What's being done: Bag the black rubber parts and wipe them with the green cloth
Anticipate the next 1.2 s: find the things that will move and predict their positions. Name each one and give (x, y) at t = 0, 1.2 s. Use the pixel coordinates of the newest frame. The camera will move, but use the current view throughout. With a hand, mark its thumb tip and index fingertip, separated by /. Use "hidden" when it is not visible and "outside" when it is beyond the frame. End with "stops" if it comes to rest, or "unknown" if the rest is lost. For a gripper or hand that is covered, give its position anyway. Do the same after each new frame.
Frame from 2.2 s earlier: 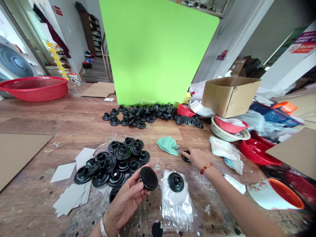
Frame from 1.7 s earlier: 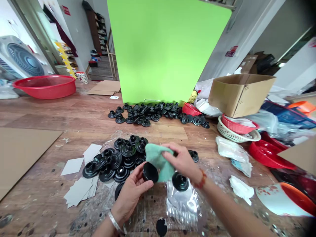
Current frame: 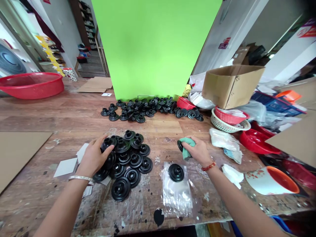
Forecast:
green cloth: (187, 147) (148, 187)
black rubber disc: (181, 145) (139, 178)
left hand: (112, 144)/(107, 135) (140, 178)/(145, 170)
right hand: (184, 142)/(183, 140) (147, 163)/(143, 176)

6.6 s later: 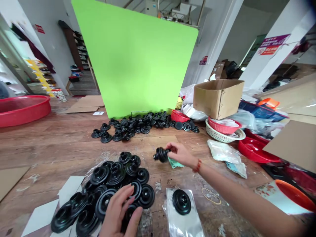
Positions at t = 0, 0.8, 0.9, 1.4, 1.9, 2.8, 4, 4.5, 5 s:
green cloth: (175, 161) (175, 161) (175, 161) (173, 162) (147, 215) (167, 151) (169, 154) stops
black rubber disc: (159, 155) outside (153, 234) (137, 216) outside (96, 184) hidden hidden hidden
black rubber disc: (164, 155) (195, 196) (200, 173) (201, 179) stops
black rubber disc: hidden hidden hidden hidden hidden hidden (134, 219) (126, 218) (128, 217)
right hand: (167, 154)/(165, 151) (181, 172)/(178, 176) (190, 162)/(188, 163) (172, 162)/(168, 159) (153, 193)/(144, 214) (163, 146)/(163, 143) (145, 206)/(136, 192) (193, 161)/(189, 158) (185, 158)/(181, 155)

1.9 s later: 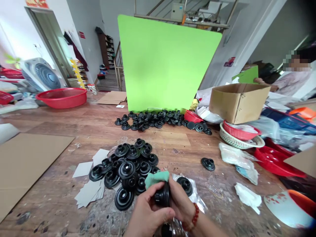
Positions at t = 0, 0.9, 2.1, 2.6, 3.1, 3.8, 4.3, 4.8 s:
green cloth: (157, 178) (177, 143) (178, 146) (178, 146) (178, 146) (150, 168) (163, 193) (176, 143)
black rubber disc: (162, 195) (120, 154) hidden hidden hidden hidden hidden hidden
black rubber disc: hidden hidden (148, 176) (142, 176) (143, 177) (150, 184) (152, 175) (130, 167)
left hand: (175, 212)/(167, 185) (125, 154)/(120, 146) (158, 188)/(154, 163) (149, 177)/(149, 169) (148, 177)/(147, 169) (160, 189)/(159, 176) (154, 176)/(150, 166) (131, 168)/(133, 160)
right hand: (163, 167)/(154, 179) (174, 139)/(174, 136) (156, 170)/(151, 161) (200, 158)/(197, 155) (193, 153)/(190, 151) (152, 160)/(145, 163) (151, 178)/(146, 178) (177, 141)/(175, 145)

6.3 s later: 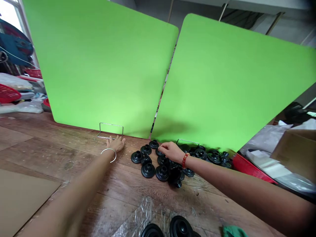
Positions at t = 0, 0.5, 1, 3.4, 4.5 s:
left hand: (125, 141)/(122, 137) (132, 145)/(129, 139) (134, 145)/(128, 138) unknown
right hand: (159, 148)/(160, 154) (162, 146)/(163, 152) (160, 148)/(161, 154) outside unknown

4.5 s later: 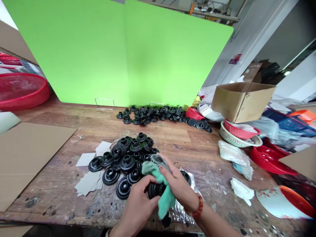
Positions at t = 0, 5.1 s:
green cloth: (161, 184) (198, 156)
right hand: (159, 168)/(157, 155) (180, 139)/(181, 139)

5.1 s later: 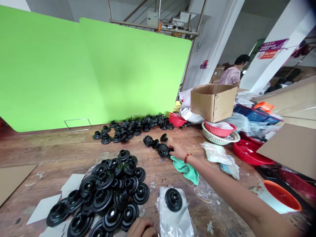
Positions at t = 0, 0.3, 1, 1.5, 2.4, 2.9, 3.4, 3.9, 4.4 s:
green cloth: (186, 169) (186, 169) (180, 162) (160, 212) (178, 159) (167, 165) (170, 199) (168, 204) (170, 164)
black rubber disc: hidden (177, 147) (145, 203) (155, 200) (118, 184) hidden hidden hidden hidden
black rubber disc: (163, 150) (163, 150) (163, 150) (163, 150) (163, 150) (160, 154) (146, 184) (142, 187) (110, 208)
right hand: (165, 150)/(166, 149) (179, 150)/(178, 145) (184, 164)/(178, 161) (160, 176)/(151, 182) (174, 150)/(174, 145) (159, 156)/(160, 149) (154, 188)/(150, 168) (151, 188)/(146, 177) (163, 167)/(163, 157)

